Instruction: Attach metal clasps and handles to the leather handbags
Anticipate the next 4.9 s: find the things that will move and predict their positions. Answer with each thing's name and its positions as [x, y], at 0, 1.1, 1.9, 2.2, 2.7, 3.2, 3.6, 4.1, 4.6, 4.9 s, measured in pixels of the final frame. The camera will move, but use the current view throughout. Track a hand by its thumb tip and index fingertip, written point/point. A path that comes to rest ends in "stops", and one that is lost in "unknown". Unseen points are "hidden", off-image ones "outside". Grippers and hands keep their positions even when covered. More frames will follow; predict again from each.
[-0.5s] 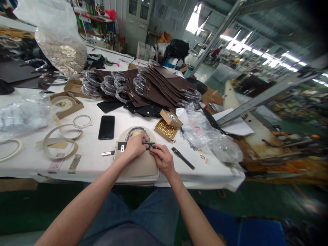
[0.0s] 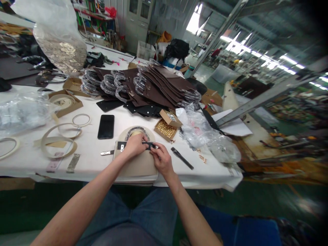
flat black metal tool: [182, 159] [182, 159] [182, 159] [182, 159] [180, 155] [181, 152] [161, 145] [157, 143] stops
right hand: [154, 152]/[150, 150] [153, 151]/[151, 150] [153, 154]/[149, 149] [154, 153]/[150, 148] [171, 150]/[177, 149] [189, 140]/[187, 149] [164, 131]/[162, 144] [157, 131]/[157, 141] [164, 128]/[164, 143] [164, 127]/[163, 143]

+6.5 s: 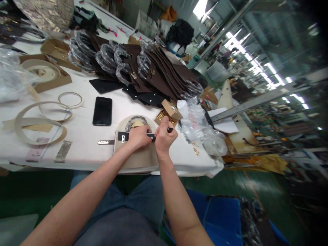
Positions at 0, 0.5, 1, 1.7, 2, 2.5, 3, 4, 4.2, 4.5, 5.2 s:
beige and brown leather handbag panel with handle: [136, 148] [137, 148] [137, 149] [136, 148] [135, 151] [136, 154] [139, 158] [142, 150] stops
flat black metal tool: [162, 133] [163, 134] [163, 134] [163, 137] [168, 133] [181, 141] [180, 143] stops
left hand: [150, 138]/[151, 135] [149, 138]/[151, 133] [149, 138]/[151, 134] [150, 137]/[151, 134] [150, 137]/[151, 133] [152, 137]/[153, 131] [126, 149]/[127, 144] [120, 162]/[117, 170] [117, 164]/[116, 164] [62, 161]/[58, 154] [11, 125]/[11, 130]

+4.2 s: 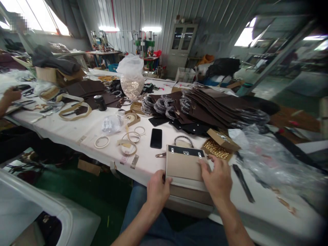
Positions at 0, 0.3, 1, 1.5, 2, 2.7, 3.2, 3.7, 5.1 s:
long strip of masking tape: [128, 147] [128, 147] [128, 145] [134, 145] [138, 147] [160, 154] [175, 145] [170, 139] [138, 177]
left hand: [168, 180]/[168, 179] [141, 164]/[140, 160] [122, 143]/[121, 146] [129, 148]/[127, 145] [142, 157]/[145, 160] [163, 168]/[171, 170] [166, 166]/[166, 150] [138, 144]/[140, 133] [205, 179]/[201, 185]
right hand: [201, 161]/[208, 156] [188, 165]/[190, 160] [182, 168]/[180, 166] [182, 165]/[181, 165] [183, 166]/[181, 166] [179, 174]/[176, 165] [198, 166]/[189, 163] [197, 164]/[194, 159] unknown

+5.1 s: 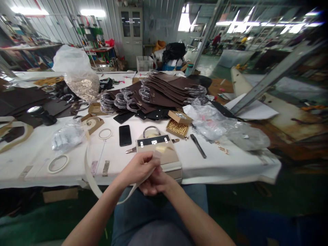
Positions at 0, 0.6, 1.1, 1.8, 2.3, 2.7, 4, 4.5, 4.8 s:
long strip of masking tape: [97, 190] [103, 185] [100, 184] [97, 182] [93, 176] [91, 177] [92, 174] [97, 168] [102, 184]
left hand: [160, 162]/[159, 168] [153, 162]/[152, 168] [153, 161]/[156, 164] [152, 152]/[145, 161] [149, 141]/[146, 147] [149, 142]/[146, 147] [151, 143]/[148, 148] [130, 145]/[126, 152] [147, 155]/[143, 160]

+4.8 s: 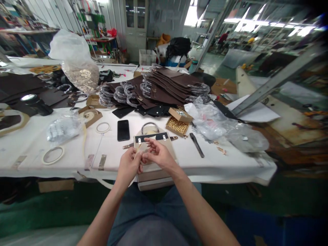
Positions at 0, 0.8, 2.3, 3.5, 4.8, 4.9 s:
long strip of masking tape: [97, 178] [95, 185] [103, 180] [101, 185] [118, 171] [117, 169]
left hand: [146, 150]/[141, 155] [141, 156]/[143, 164] [140, 152]/[142, 160] [142, 160]/[146, 166] [166, 154]/[168, 163] [168, 154]/[169, 162]
right hand: [144, 155]/[145, 140] [142, 152]/[144, 154] [140, 142]/[139, 142] [158, 138]/[154, 133] [165, 147]/[165, 149] [167, 145]/[166, 147]

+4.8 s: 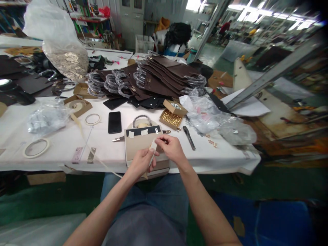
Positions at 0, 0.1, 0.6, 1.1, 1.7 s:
long strip of masking tape: [105, 165] [104, 163] [109, 143] stops
left hand: [156, 147]/[158, 155] [158, 146]/[159, 155] [162, 138]/[164, 149] [162, 138]/[164, 148] [159, 141]/[162, 149]
right hand: [156, 139]/[156, 142] [158, 138]/[157, 139] [158, 128]/[156, 128] [157, 128]/[159, 120] [157, 132]/[155, 125]

